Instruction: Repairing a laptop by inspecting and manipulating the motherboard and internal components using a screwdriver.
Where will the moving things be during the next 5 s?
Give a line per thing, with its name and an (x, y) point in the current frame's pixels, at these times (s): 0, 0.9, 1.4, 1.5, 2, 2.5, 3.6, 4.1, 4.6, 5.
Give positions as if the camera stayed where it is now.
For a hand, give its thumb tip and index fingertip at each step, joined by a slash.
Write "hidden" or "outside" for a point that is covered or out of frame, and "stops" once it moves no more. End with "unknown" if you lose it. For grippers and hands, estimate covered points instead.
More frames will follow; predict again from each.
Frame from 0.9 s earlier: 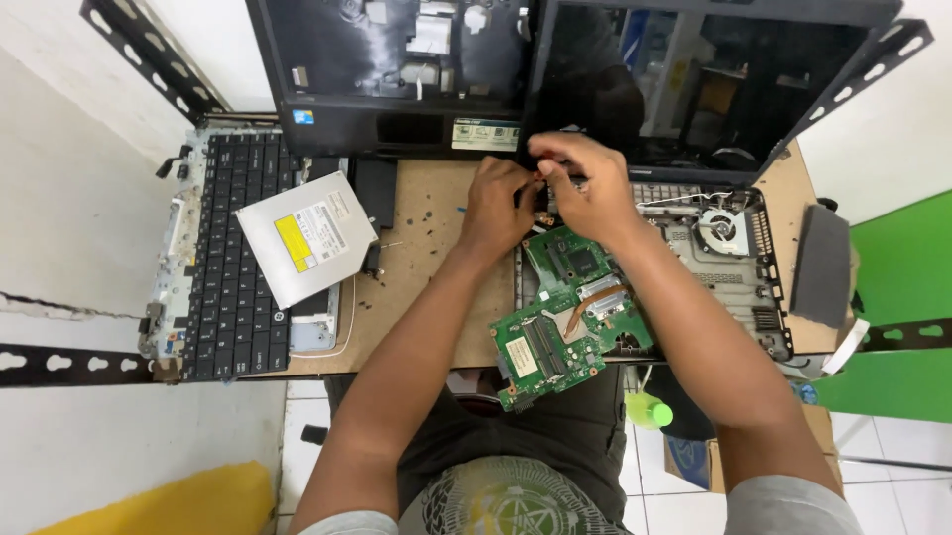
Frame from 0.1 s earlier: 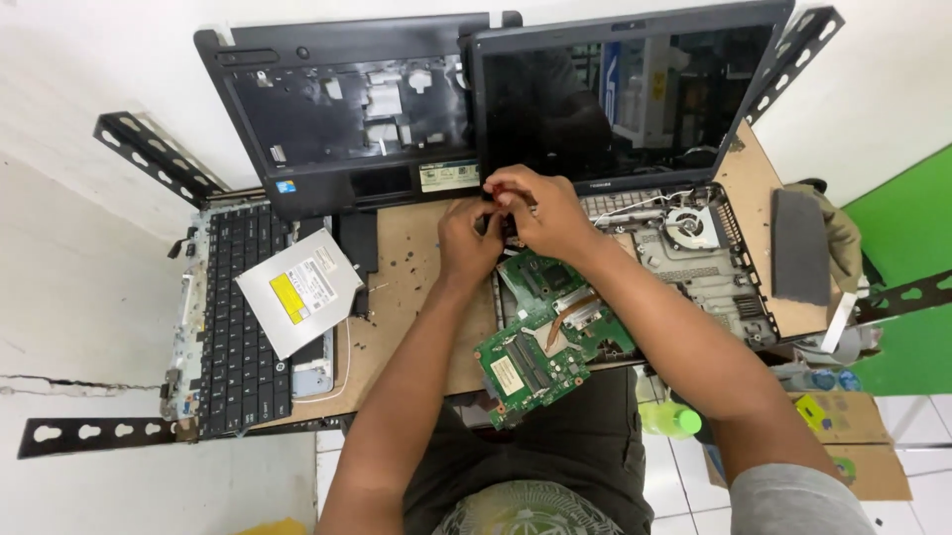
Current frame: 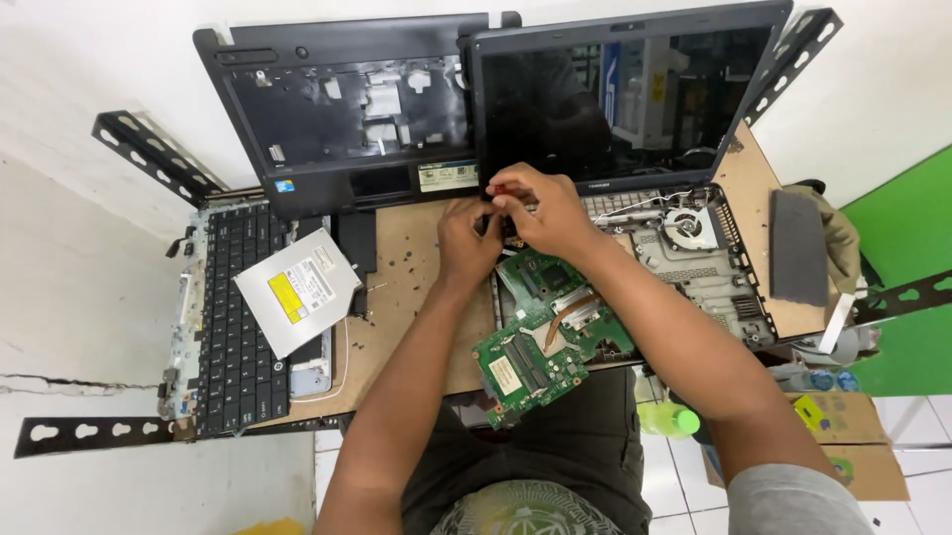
right hand: (495, 193)/(488, 178) (500, 187)/(506, 181) (506, 189)/(490, 181) (503, 188)/(494, 177) (509, 186)/(492, 176) (497, 189)/(502, 182) (494, 185)/(506, 179) (494, 179)/(511, 179) (501, 182)/(494, 170) (496, 188)/(490, 177)

